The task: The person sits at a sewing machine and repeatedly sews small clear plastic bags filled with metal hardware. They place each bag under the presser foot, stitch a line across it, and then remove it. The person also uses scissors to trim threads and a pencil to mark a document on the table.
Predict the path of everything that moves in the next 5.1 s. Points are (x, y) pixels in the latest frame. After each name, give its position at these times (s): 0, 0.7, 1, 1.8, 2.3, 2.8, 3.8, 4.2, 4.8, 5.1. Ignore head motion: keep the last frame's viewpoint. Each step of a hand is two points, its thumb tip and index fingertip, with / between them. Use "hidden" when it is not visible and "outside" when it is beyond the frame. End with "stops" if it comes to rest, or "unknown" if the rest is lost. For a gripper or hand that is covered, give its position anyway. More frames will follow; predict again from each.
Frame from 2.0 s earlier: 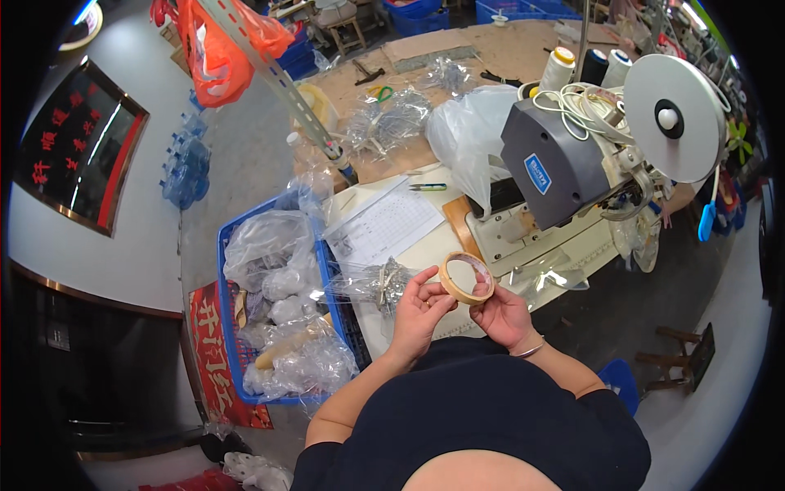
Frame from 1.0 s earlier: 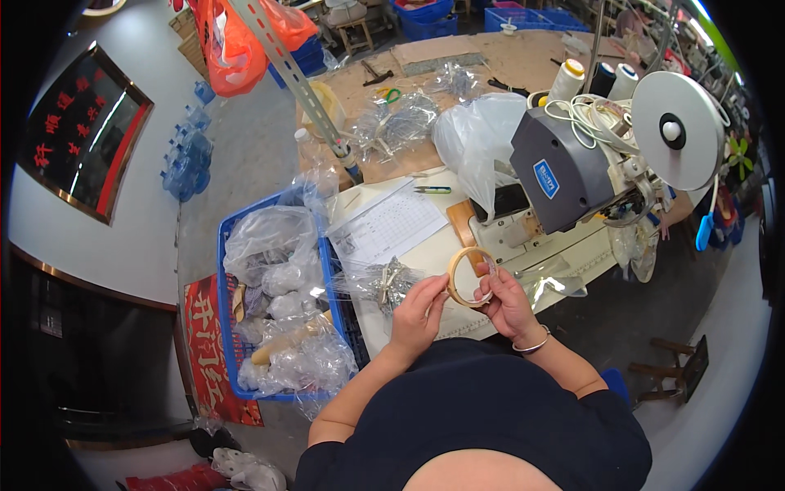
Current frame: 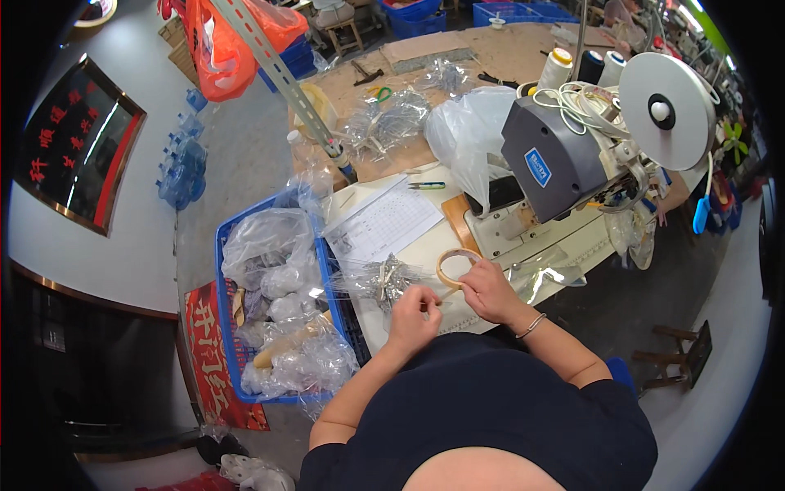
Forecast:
roll of masking tape: (460, 268) (483, 254) stops
yellow pen: hidden hidden hidden hidden hidden hidden hidden hidden (490, 256) (448, 269)
short strip of masking tape: (446, 295) (411, 276) (410, 265) (405, 287) (407, 275) (411, 272) hidden hidden (416, 295) (416, 293)
left hand: (433, 303)/(431, 300) (407, 274)/(402, 275) (395, 269)/(392, 269) (393, 299)/(390, 294) (406, 279)/(405, 268) (409, 274)/(408, 268) (413, 272)/(415, 262) (414, 282)/(421, 275) (413, 310)/(416, 306) (413, 310)/(416, 305)
right hand: (464, 287)/(463, 285) (433, 252)/(413, 255) (417, 243)/(402, 252) (420, 276)/(414, 260) (421, 278)/(413, 272) (417, 271)/(416, 268) (590, 217)/(591, 209) (594, 223)/(592, 214) (463, 261)/(464, 259) (419, 281)/(431, 284)

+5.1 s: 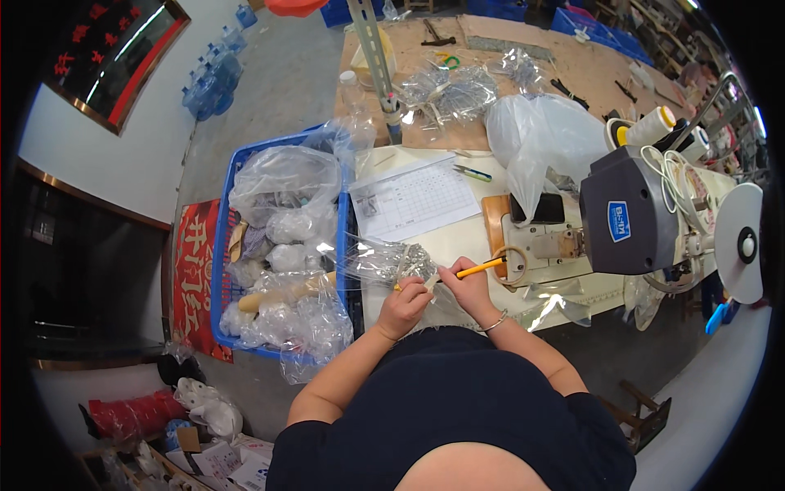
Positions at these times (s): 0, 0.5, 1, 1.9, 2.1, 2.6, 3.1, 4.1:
bundle of clear plastic pieces with silver trim: (402, 263) (401, 263) (402, 262) (402, 262) (402, 261) (402, 263) (414, 275) (475, 51)
yellow pen: (473, 269) (465, 269) (468, 267) (468, 266) (468, 266) (465, 265) (541, 314) hidden
left hand: (425, 299)/(431, 296) (426, 298)/(430, 296) (426, 297)/(431, 295) (426, 298)/(430, 295) (426, 298)/(430, 295) (426, 298)/(430, 296) (379, 282)/(418, 253) (446, 80)/(448, 42)
right hand: (440, 272)/(450, 278) (430, 272)/(442, 279) (435, 269)/(444, 276) (436, 269)/(445, 277) (437, 268)/(447, 276) (437, 268)/(447, 276) (523, 289)/(523, 288) (581, 299)/(584, 299)

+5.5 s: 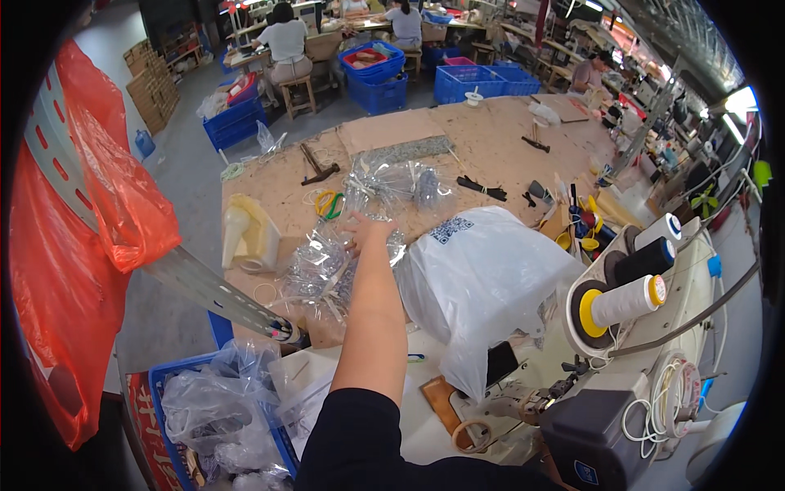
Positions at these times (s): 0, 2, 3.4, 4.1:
roll of masking tape: (471, 437) (453, 438) outside outside
bundle of clear plastic pieces with silver trim: (378, 196) (374, 237) stops
yellow pen: hidden (507, 456) outside outside
left hand: (397, 225)/(351, 217) (452, 455)/(455, 443) outside outside
right hand: (560, 403)/(562, 401) (502, 460)/(502, 454) outside outside

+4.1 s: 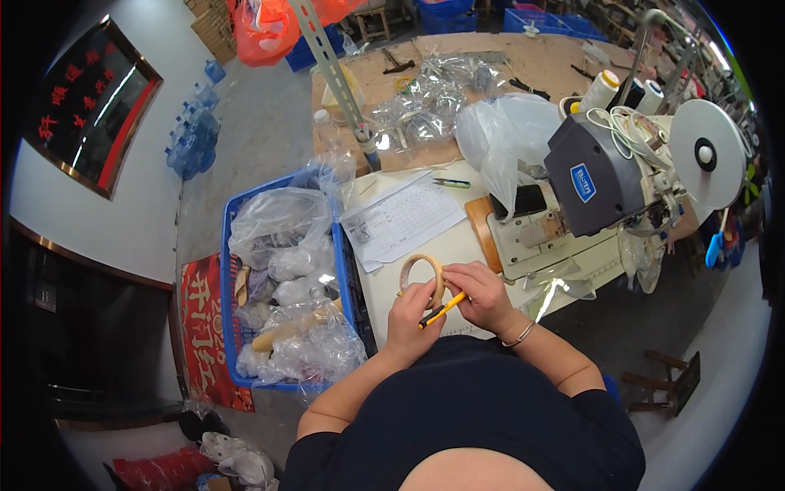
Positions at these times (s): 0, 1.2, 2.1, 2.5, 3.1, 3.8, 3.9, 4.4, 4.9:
roll of masking tape: (421, 277) (421, 301) (442, 323) (437, 323) (420, 262) stops
yellow pen: (444, 309) (456, 283) (500, 252) (442, 301) (446, 145) (441, 133) (442, 130) (429, 132) (470, 132)
short strip of masking tape: hidden hidden (462, 292) (451, 239) (433, 169) (428, 141) (428, 137) (422, 144) (428, 149)
left hand: (439, 310)/(438, 281) (428, 324)/(432, 306) (448, 306)/(452, 303) (438, 306)/(442, 300) (426, 208)/(431, 208) (410, 140)/(406, 141) (408, 143)/(403, 143) (418, 136)/(418, 147) (428, 145)/(418, 148)
right hand: (452, 286)/(449, 273) (445, 300)/(447, 288) (494, 275)/(486, 257) (454, 300)/(453, 294) (429, 172)/(437, 145) (432, 144)/(435, 150) (434, 138)/(435, 144) (422, 139)/(434, 148) (457, 128)/(454, 135)

